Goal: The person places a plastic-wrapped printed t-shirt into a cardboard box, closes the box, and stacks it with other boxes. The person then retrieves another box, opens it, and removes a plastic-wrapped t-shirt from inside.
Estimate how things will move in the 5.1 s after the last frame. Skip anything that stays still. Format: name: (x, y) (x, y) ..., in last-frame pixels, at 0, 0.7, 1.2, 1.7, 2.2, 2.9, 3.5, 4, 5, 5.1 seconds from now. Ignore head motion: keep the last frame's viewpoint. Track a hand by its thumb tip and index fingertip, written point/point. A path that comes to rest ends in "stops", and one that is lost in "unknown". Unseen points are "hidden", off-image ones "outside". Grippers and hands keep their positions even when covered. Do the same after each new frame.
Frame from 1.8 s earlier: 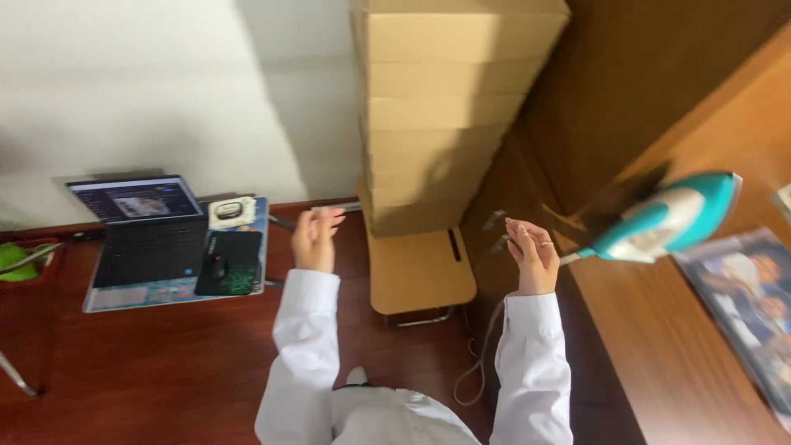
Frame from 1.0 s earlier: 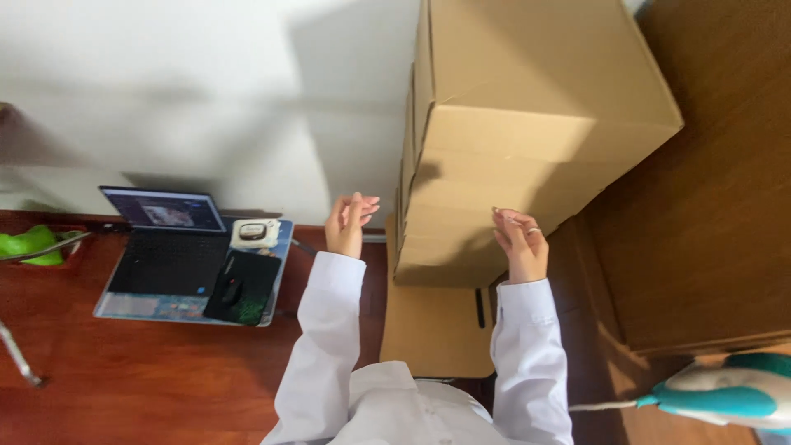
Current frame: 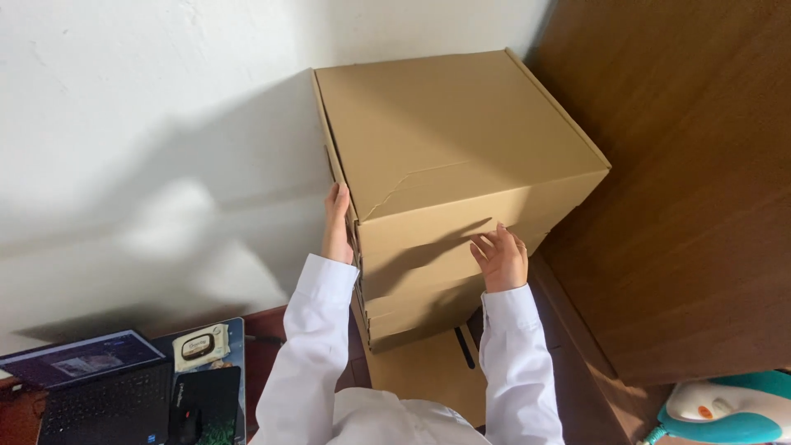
brown cardboard box with hinged lid: (455, 151) (455, 152) (413, 181) (390, 244) (421, 297) outside outside outside outside outside
left hand: (348, 179)/(337, 180) (358, 196)/(333, 203) (288, 270)/(279, 270) (241, 389)/(236, 369) outside/(210, 417) outside outside outside outside outside
right hand: (501, 226)/(505, 238) (493, 222)/(500, 233) (568, 253)/(548, 247) (589, 322)/(553, 304) outside outside unknown

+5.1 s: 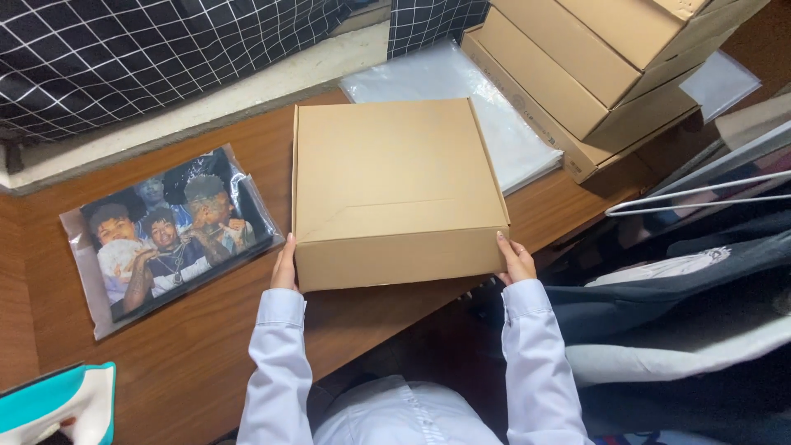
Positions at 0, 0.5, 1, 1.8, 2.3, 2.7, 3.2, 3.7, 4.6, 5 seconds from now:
brown cardboard box with hinged lid: (395, 190) (392, 181) (395, 167) (384, 125) stops
plastic-wrapped printed t-shirt: (171, 237) (171, 237) (171, 237) (171, 237) (171, 237) (171, 237) (171, 237) (175, 225) (248, 162) (388, 173)
left hand: (295, 228)/(293, 237) (289, 239)/(288, 248) (229, 77)/(255, 96) outside (146, 56)/(181, 61) (85, 234)/(115, 228) (109, 252)/(113, 252) (102, 254)/(81, 259) (147, 169)/(149, 182) (302, 152)/(298, 161)
right hand: (496, 232)/(505, 239) (507, 225)/(523, 218) (516, 49)/(549, 50) outside outside (282, 144)/(298, 129) (226, 212)/(246, 195) (237, 187)/(265, 180) (355, 123)/(355, 125) (480, 146)/(479, 149)

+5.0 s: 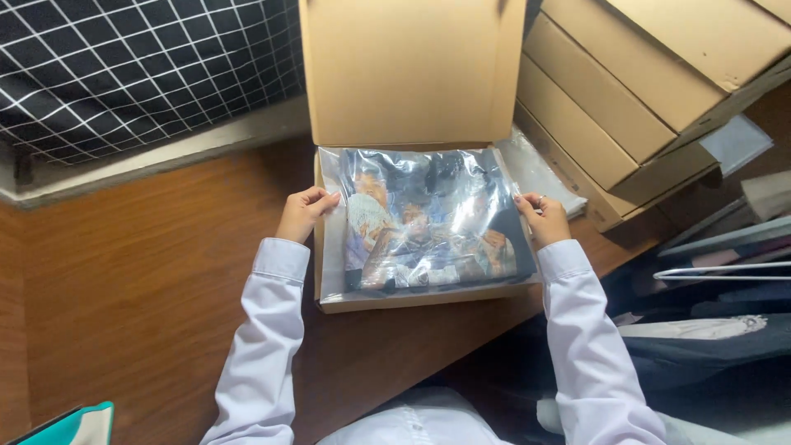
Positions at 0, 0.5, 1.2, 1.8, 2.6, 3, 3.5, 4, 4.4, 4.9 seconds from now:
brown cardboard box with hinged lid: (418, 155) (418, 155) (418, 155) (419, 164) (426, 169) (439, 224) (444, 239) (436, 241) stops
left hand: (340, 196)/(334, 205) (355, 212)/(349, 212) (341, 210)/(331, 209) (329, 128)/(320, 117) (315, 178)/(331, 173) (323, 205)/(326, 202) (342, 266)/(333, 235) (343, 269)/(323, 253) (335, 284)/(317, 278) (346, 301)/(310, 316)
right hand: (517, 198)/(515, 201) (497, 209)/(498, 211) (488, 206)/(492, 207) (500, 132)/(507, 111) (519, 164)/(519, 157) (550, 186)/(537, 179) (559, 242)/(542, 218) (535, 253)/(537, 233) (524, 265)/(528, 253) (527, 276)/(519, 280)

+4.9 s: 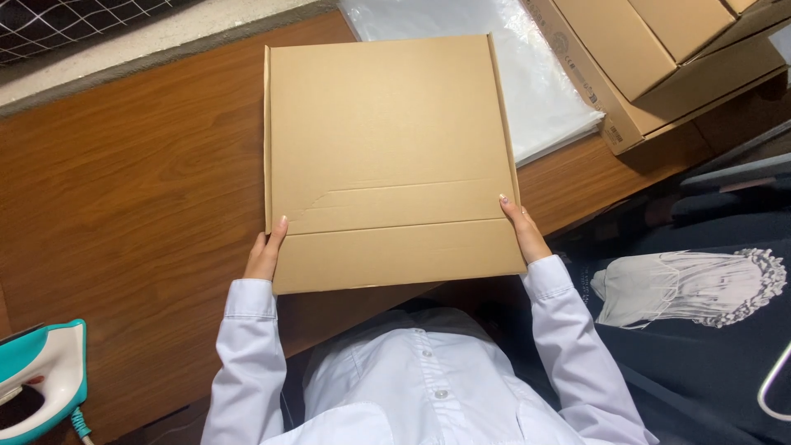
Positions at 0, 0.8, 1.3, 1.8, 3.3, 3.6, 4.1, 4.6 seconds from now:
brown cardboard box with hinged lid: (389, 153) (390, 151) (386, 146) (388, 139) (381, 143) (381, 150) (310, 235) outside
left hand: (289, 219)/(265, 233) (290, 219)/(274, 227) (353, 230)/(323, 185) (385, 243)/(388, 190) (273, 207)/(277, 202) (274, 241)/(275, 227) (235, 426)/(227, 400) outside
right hand: (495, 195)/(493, 201) (505, 196)/(511, 201) (434, 228)/(446, 178) (400, 241)/(390, 194) (500, 192)/(493, 191) (508, 212)/(502, 204) (479, 255)/(472, 238) (370, 396)/(353, 384)

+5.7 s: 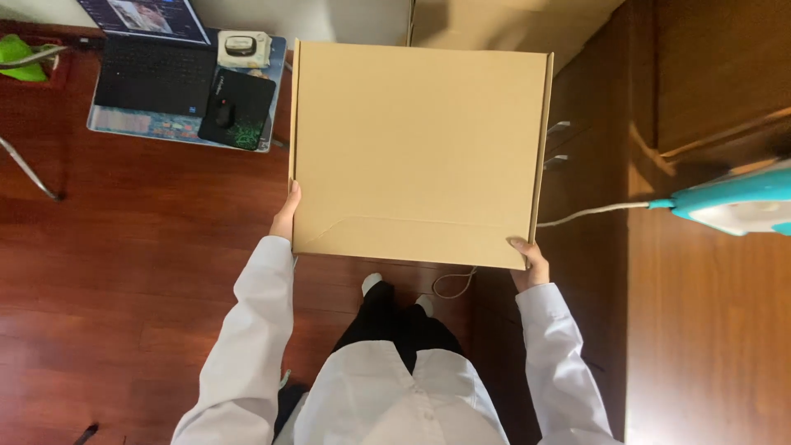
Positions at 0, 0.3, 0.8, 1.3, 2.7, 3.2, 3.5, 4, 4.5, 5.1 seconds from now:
brown cardboard box with hinged lid: (418, 155) (417, 152) (429, 158) (439, 157) stops
left hand: (317, 176)/(310, 191) (340, 167)/(330, 181) (377, 158)/(372, 173) (388, 159)/(384, 174) (407, 150)/(401, 170) (399, 158)/(392, 164) (394, 153)/(386, 155) (347, 120)/(350, 113) (327, 111)/(346, 107) (597, 157)/(609, 166)
right hand: (518, 252)/(517, 235) (492, 184)/(491, 198) (481, 178)/(485, 201) (489, 182)/(491, 203) (494, 179)/(502, 191) (486, 183)/(502, 184) (489, 175)/(504, 170) (496, 167)/(502, 157) (563, 241)/(564, 231) (764, 443)/(760, 429)

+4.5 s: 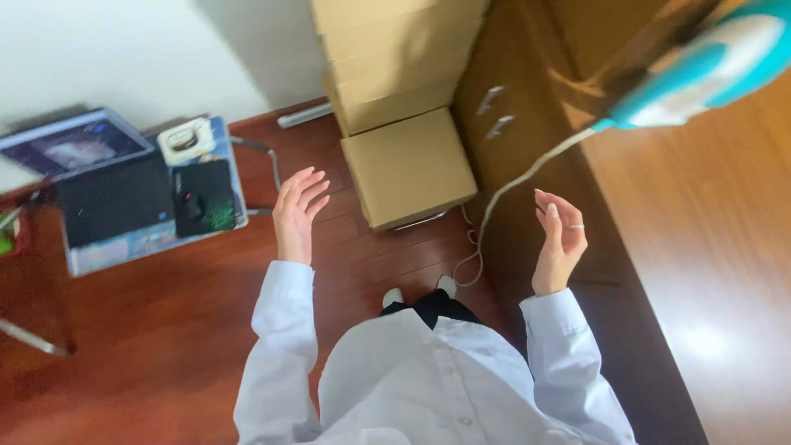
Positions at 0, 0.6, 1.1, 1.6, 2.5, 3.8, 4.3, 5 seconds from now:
left hand: (294, 182)/(309, 169) (548, 122)/(561, 124) (773, 185)/(772, 188) outside outside outside stops
right hand: (552, 206)/(549, 196) outside outside outside outside outside stops

